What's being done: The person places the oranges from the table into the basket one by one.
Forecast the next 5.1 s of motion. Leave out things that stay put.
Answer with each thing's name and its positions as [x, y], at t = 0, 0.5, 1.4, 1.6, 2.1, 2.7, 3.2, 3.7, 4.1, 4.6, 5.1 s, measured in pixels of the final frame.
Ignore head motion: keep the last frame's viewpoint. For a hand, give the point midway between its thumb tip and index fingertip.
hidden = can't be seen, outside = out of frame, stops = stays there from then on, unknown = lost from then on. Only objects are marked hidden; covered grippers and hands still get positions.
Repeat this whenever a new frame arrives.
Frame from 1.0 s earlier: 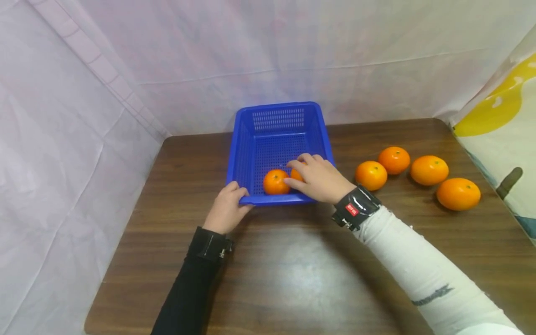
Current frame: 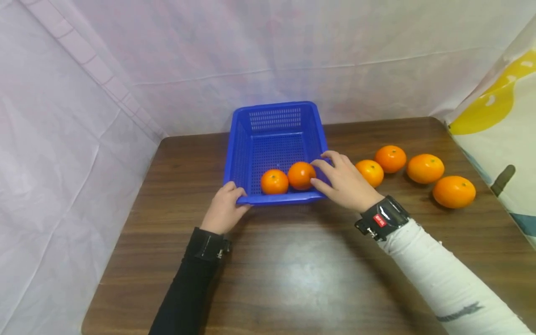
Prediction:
right hand: [309, 172] [319, 172] [336, 169] [344, 168] [351, 167] [352, 166] [351, 169] [348, 171] stops

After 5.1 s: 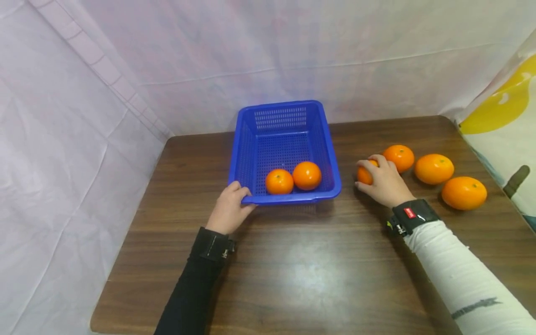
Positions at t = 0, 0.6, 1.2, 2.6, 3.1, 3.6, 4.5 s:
orange: [372, 174] [370, 169] [365, 162] [353, 148] [345, 143] [336, 141] [318, 134]
right hand: [354, 174] [353, 170] [348, 164] [336, 150] [330, 143] [320, 140] [304, 134]

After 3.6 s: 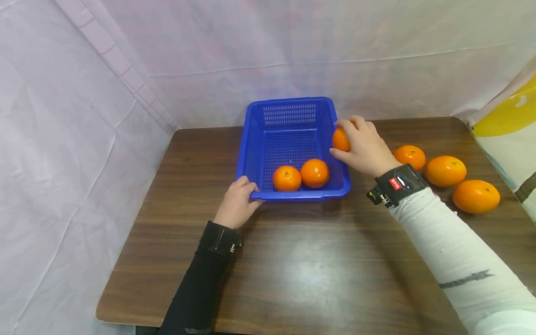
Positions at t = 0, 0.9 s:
orange: [347, 140] [329, 132]
right hand: [330, 138] [314, 132]

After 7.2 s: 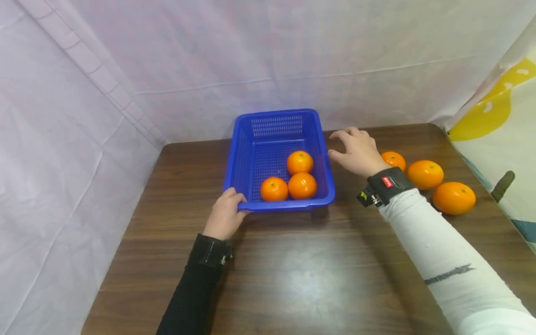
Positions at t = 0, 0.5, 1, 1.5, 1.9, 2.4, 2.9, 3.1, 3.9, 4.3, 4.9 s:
orange: [390, 165] [390, 165] [390, 165] [390, 165] [390, 165] [388, 164] [389, 164] [389, 164] [385, 162] [377, 156] [370, 153]
right hand: [327, 145] [345, 148] [359, 152] [365, 158] [367, 162] [371, 166] [372, 166] [372, 166] [368, 163] [361, 159] [353, 156]

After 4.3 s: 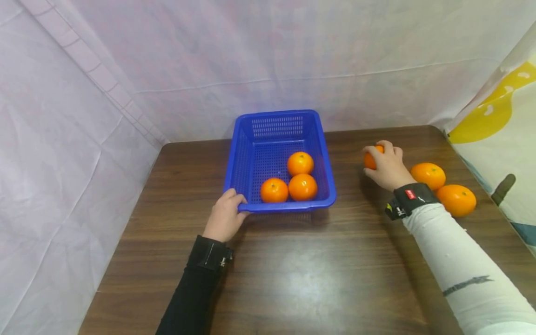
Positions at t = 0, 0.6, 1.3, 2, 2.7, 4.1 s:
orange: [378, 157] [371, 154] [354, 150] [341, 147] [334, 142] [311, 139]
right hand: [361, 160] [354, 157] [338, 153] [327, 150] [320, 145] [298, 142]

